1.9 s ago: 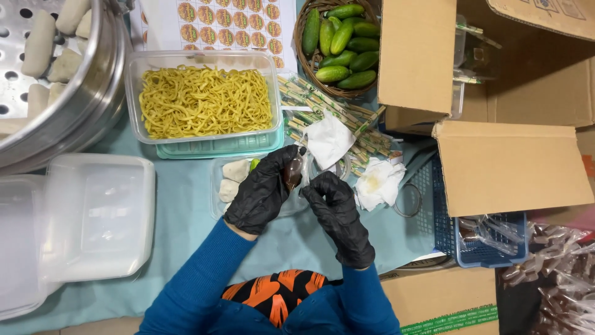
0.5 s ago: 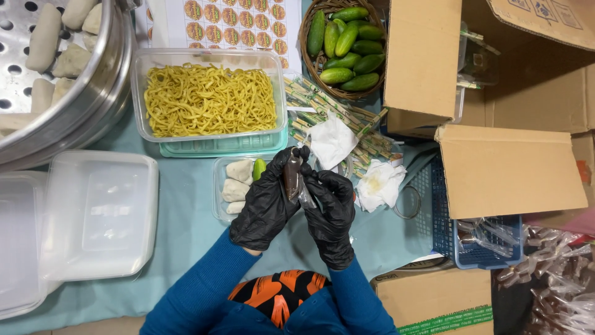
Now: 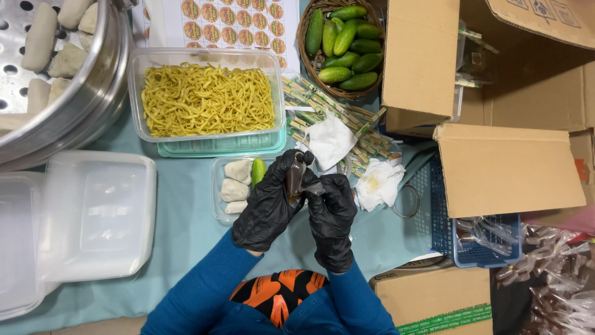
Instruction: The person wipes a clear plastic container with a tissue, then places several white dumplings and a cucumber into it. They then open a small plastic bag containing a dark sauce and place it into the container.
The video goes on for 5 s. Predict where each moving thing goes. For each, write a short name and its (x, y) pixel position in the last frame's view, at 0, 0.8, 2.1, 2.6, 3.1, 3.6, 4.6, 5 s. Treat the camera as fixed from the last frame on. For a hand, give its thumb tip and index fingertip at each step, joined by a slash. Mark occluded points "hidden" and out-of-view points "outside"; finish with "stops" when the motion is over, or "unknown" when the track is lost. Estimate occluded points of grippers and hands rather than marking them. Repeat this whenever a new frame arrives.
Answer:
small plastic bag of dark sauce: (295, 180) (316, 190) (306, 176) (301, 175) (292, 175) (282, 174) (283, 184) (289, 185)
left hand: (282, 160)/(295, 154) (321, 183)/(325, 181) (302, 173)/(309, 167) (306, 181)/(302, 152) (294, 171)/(298, 149) (271, 159)/(278, 142) (278, 157)/(282, 146) (284, 162)/(288, 147)
right hand: (308, 184)/(315, 177) (314, 187)/(322, 174) (301, 189)/(313, 172) (303, 189)/(317, 169) (291, 188)/(307, 171) (288, 189)/(298, 179) (284, 191)/(292, 181) (293, 188)/(308, 174)

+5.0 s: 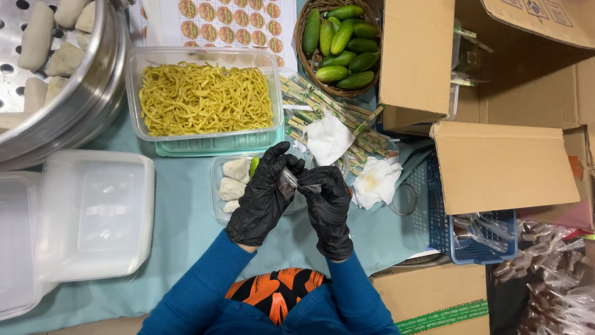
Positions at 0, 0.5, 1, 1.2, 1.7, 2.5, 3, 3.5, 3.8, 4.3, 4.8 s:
left hand: (282, 160)/(286, 146) (291, 166)/(294, 149) (308, 175)/(308, 159) (304, 168)/(308, 151) (274, 162)/(283, 145) (262, 161)/(270, 143) (273, 163)/(281, 145) (291, 193)/(288, 163) (298, 191)/(293, 172) (295, 192)/(285, 176) (294, 191)/(288, 172)
right hand: (291, 187)/(306, 173) (291, 183)/(299, 176) (298, 186)/(305, 180) (292, 185)/(297, 182) (288, 194)/(296, 179) (276, 187)/(285, 167) (297, 180)/(304, 161) (307, 186)/(305, 169) (300, 191)/(302, 169) (293, 195)/(299, 169) (293, 197)/(299, 178)

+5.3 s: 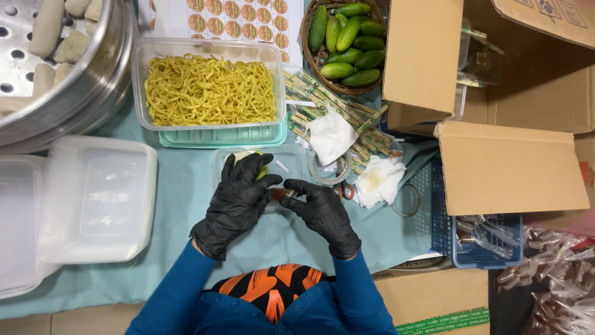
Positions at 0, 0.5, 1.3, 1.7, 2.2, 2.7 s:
pinch of yellow noodles: hidden hidden hidden hidden (241, 86) (262, 77)
left hand: (272, 193)/(280, 176) (280, 194)/(288, 175) (214, 157)/(212, 137) (183, 149)/(177, 132) (179, 150)/(178, 133) (178, 152)/(183, 136)
right hand: (285, 202)/(290, 184) (286, 198)/(284, 179) (309, 166)/(313, 156) (270, 112)/(267, 95) (240, 102)/(236, 74) (269, 75)/(259, 60)

